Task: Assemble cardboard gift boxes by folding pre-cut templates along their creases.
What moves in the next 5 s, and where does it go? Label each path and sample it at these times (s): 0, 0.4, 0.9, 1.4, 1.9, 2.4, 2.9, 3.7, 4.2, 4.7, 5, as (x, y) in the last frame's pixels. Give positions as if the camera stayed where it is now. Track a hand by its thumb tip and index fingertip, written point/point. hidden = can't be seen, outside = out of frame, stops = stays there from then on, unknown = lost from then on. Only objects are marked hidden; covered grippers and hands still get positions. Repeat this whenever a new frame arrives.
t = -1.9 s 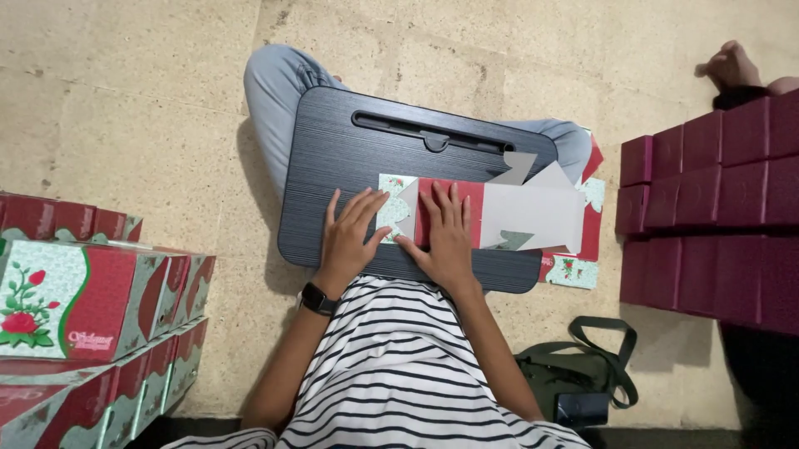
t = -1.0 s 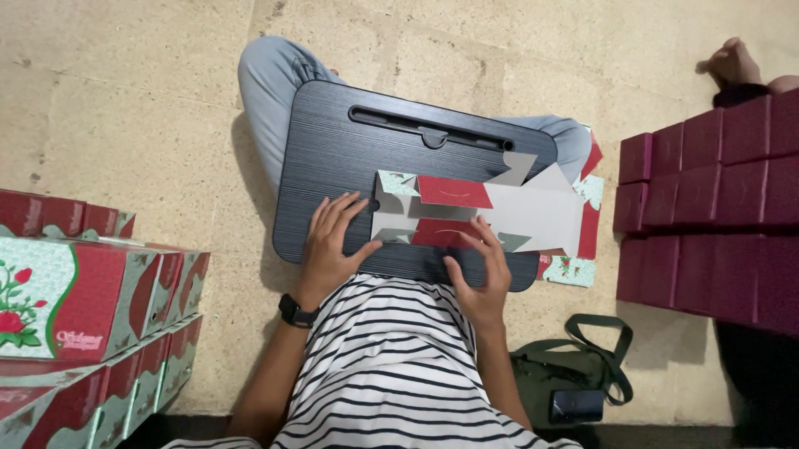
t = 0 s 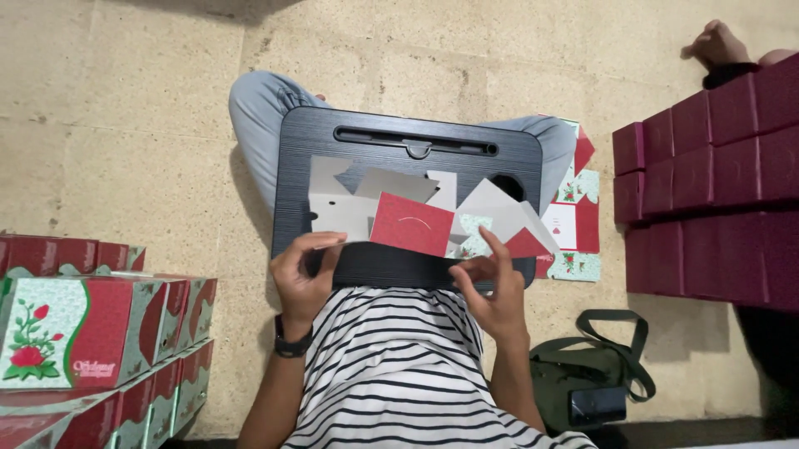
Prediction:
red and mint floral gift box: (422, 217) (426, 248) (440, 273) (419, 262) (384, 248) (378, 242) (376, 238) (377, 245) (381, 253) (381, 249) (385, 236)
left hand: (342, 241)/(341, 245) (407, 399)/(443, 396) (412, 310)/(405, 290) (388, 292)/(385, 269) (390, 260)/(389, 257) (383, 250)/(381, 247) (366, 244)/(379, 248) (382, 252)/(386, 272) (389, 257)/(390, 277) (395, 257)/(395, 255) (367, 258)/(360, 230)
right hand: (452, 271)/(484, 225) (462, 285)/(455, 263) (495, 251)/(494, 268) (477, 242)/(481, 243) (488, 244)/(493, 232) (469, 261)/(474, 245) (472, 259)/(479, 251) (459, 257)/(481, 243) (455, 263)/(466, 246) (444, 267)/(450, 254) (458, 255)/(465, 247)

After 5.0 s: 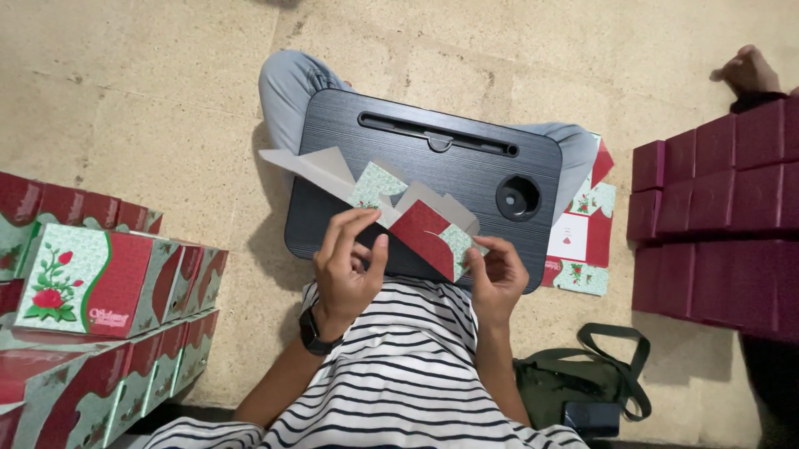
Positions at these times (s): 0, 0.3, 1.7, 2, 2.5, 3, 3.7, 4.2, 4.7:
red and mint floral gift box: (399, 218) (404, 220) (427, 255) (433, 251) (433, 251) (445, 260) (446, 242) (448, 237) (451, 234)
left hand: (381, 236)/(377, 208) (373, 220)/(354, 181) (424, 248)/(433, 234) (448, 297)/(450, 245) (417, 291)/(445, 248) (372, 277)/(407, 255) (360, 233)/(373, 222) (418, 268)/(415, 268) (412, 259)/(411, 265)
right hand: (468, 246)/(476, 238) (478, 247)/(483, 240) (460, 255)/(463, 250) (460, 255)/(463, 249) (489, 282)/(511, 251) (484, 279)/(487, 259) (449, 270)/(448, 260) (451, 271)/(452, 267) (476, 267)/(474, 262)

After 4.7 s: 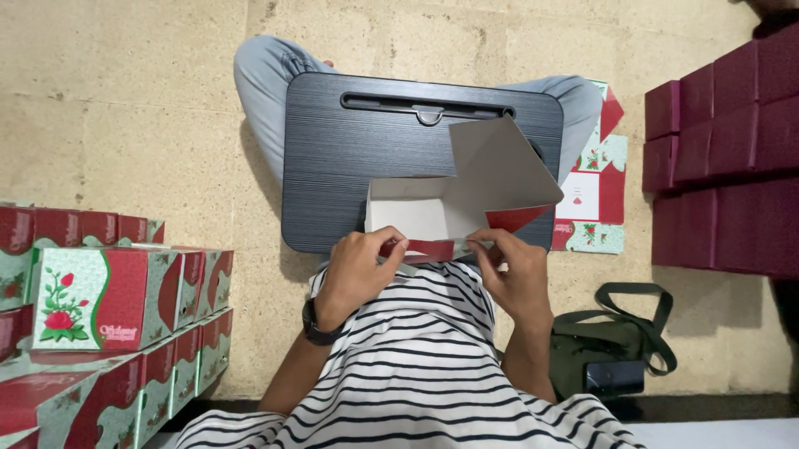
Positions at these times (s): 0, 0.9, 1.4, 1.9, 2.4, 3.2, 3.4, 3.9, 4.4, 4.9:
red and mint floral gift box: (443, 212) (433, 213) (425, 214) (435, 214) (429, 215) (428, 207) (430, 210) (427, 214) (425, 215) (411, 206)
left hand: (405, 243)/(405, 249) (412, 244)/(416, 251) (419, 245)/(418, 255) (421, 249)/(418, 226) (412, 230)/(397, 218) (423, 233)/(439, 224) (382, 230)/(387, 221) (354, 197)/(377, 177) (382, 208)/(378, 171) (373, 207)/(350, 177)
right hand: (473, 244)/(470, 239) (449, 239)/(440, 234) (453, 247)/(429, 243) (463, 235)/(445, 226) (459, 237)/(443, 232) (451, 237)/(445, 227) (464, 234)/(458, 231) (452, 254)/(468, 246) (455, 231)/(459, 227) (450, 220)/(476, 197)

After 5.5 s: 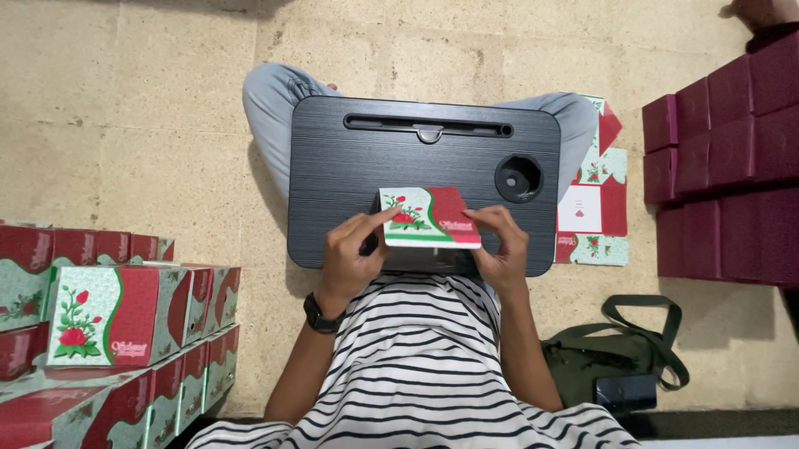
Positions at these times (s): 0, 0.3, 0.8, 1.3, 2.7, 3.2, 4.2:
red and mint floral gift box: (427, 224) (421, 227) (420, 225) (420, 221) (408, 221) (417, 273) (89, 314)
left hand: (395, 231)/(402, 208) (387, 259)/(399, 236) (391, 262)/(396, 245) (384, 261)/(390, 257) (407, 274)/(391, 201) (386, 327)/(415, 246) (399, 218)/(397, 201)
right hand: (463, 233)/(466, 212) (467, 247)/(463, 228) (451, 258)/(456, 232) (449, 256)/(456, 244) (442, 254)/(466, 205) (456, 284)/(462, 214) (122, 338)/(136, 253)

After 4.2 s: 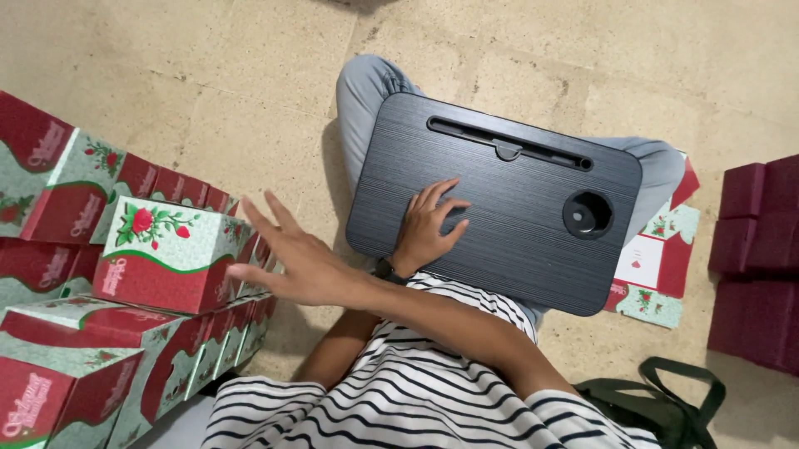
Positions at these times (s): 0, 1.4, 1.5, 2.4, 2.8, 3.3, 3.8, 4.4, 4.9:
flat floral cardboard box template: (644, 259) (644, 256) (646, 256) (720, 232) (577, 179) (502, 176) (448, 201) (435, 198) (410, 201)
left hand: (468, 222)/(468, 206) (480, 214)/(476, 189) (480, 213)/(476, 188) (474, 209)/(474, 192) (472, 238)/(481, 219) (428, 199)/(424, 188) (355, 178)/(344, 160) (486, 235)/(490, 196) (503, 202)/(500, 179)
right hand: (226, 272)/(243, 200) (635, 295)/(639, 313) (648, 293)/(646, 309) (741, 277)/(732, 284) (497, 233)/(502, 234) (510, 243)/(509, 233) (583, 241)/(582, 235) (546, 227)/(564, 216) (513, 241)/(523, 228)

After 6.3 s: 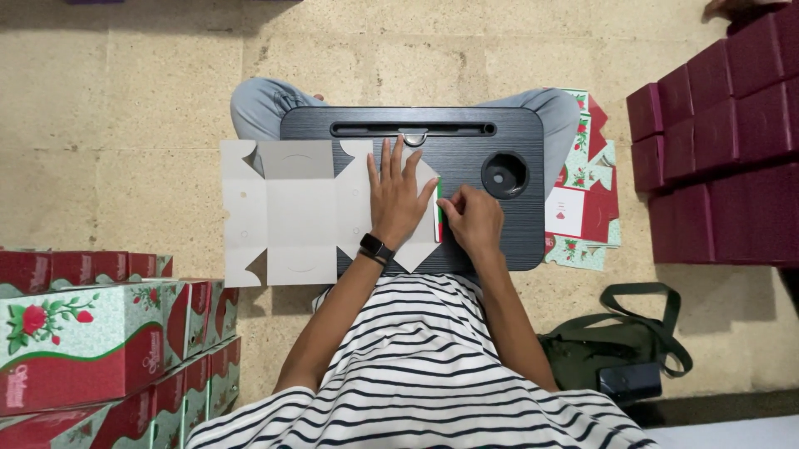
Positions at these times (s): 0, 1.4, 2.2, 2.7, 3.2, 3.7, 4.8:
left hand: (438, 179)/(420, 153) (424, 190)/(420, 161) (414, 214)/(418, 193) (412, 214)/(415, 195) (413, 284)/(412, 195) (417, 230)/(413, 197) (422, 242)/(413, 196)
right hand: (440, 203)/(454, 208) (444, 239)/(435, 195) (431, 211)/(435, 192) (415, 177)/(442, 167) (426, 178)/(436, 173) (432, 177)/(435, 166) (435, 231)/(442, 226)

